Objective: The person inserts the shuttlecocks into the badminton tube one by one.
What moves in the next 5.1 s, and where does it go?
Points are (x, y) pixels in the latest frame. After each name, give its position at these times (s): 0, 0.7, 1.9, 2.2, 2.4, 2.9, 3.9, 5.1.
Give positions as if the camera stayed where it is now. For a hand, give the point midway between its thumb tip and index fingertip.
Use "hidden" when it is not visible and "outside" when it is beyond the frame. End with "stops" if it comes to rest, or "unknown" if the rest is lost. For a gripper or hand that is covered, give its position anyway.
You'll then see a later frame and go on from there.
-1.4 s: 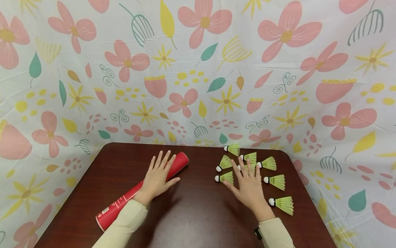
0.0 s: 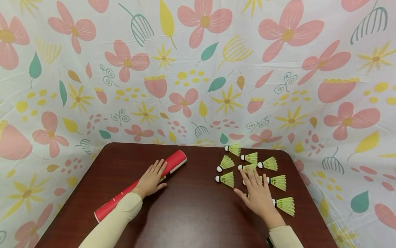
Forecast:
red badminton tube: (140, 187) (140, 186) (139, 183) (139, 184) (140, 185) (144, 186) (149, 186) hidden
yellow shuttlecock: (226, 179) (226, 179) (226, 179) (226, 179) (226, 180) (227, 179) (225, 166) (214, 165)
left hand: (173, 174) (171, 174) (171, 173) (172, 174) (172, 175) (176, 178) (180, 180) unknown
right hand: (244, 180) (246, 180) (239, 181) (239, 182) (240, 183) (241, 182) (239, 170) (226, 169)

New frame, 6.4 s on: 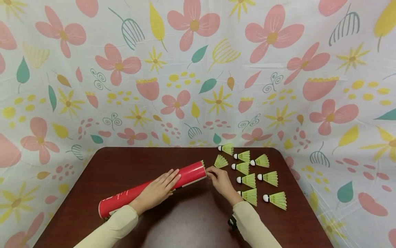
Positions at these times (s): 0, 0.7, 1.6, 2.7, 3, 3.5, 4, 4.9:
yellow shuttlecock: (220, 162) (220, 162) (220, 162) (218, 166) (218, 167) (218, 163) (214, 160) (205, 162)
right hand: (212, 173) (213, 176) (228, 157) (231, 166) (230, 166) (230, 163) (227, 160) (216, 165)

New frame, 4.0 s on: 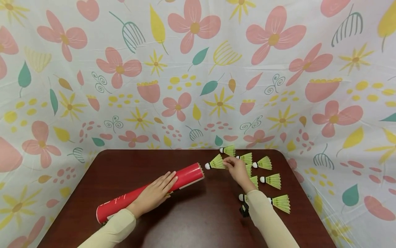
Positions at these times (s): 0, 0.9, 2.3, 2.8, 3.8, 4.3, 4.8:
yellow shuttlecock: (215, 163) (206, 166) (203, 171) hidden hidden hidden hidden
right hand: (229, 163) (218, 167) (210, 173) (209, 177) (226, 173) (242, 174) (254, 177)

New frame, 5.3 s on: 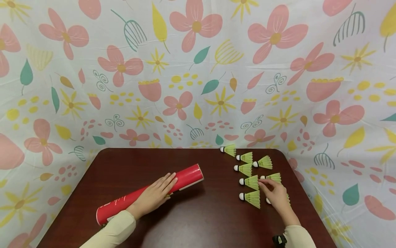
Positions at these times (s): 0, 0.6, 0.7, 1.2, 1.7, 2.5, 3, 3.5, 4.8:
yellow shuttlecock: (251, 198) (251, 198) (250, 198) (249, 197) (244, 196) (230, 177) (219, 173) (212, 173) (209, 176)
right hand: (265, 182) (265, 194) (264, 196) (261, 199) (257, 199) (243, 182) (233, 177) (225, 177) (216, 180)

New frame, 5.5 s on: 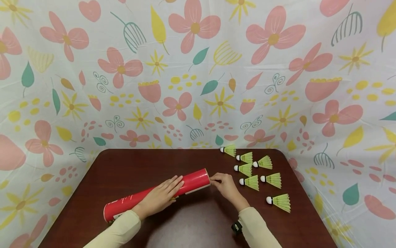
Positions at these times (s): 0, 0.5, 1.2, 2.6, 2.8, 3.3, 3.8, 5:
yellow shuttlecock: (250, 183) (250, 183) (250, 183) (248, 185) (246, 184) (235, 178) (225, 175) (210, 176)
right hand: (214, 182) (219, 179) (254, 173) (262, 182) (261, 182) (250, 178) (240, 175) (221, 177)

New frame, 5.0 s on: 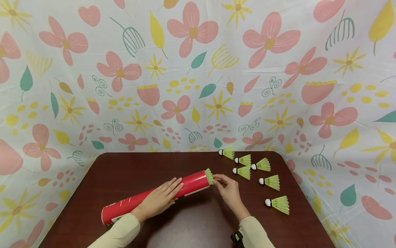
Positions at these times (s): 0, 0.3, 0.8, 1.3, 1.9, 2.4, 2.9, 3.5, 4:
right hand: (220, 179) (218, 180) (216, 181) (218, 180) (241, 170) (257, 165) (255, 172) (255, 175) (252, 174)

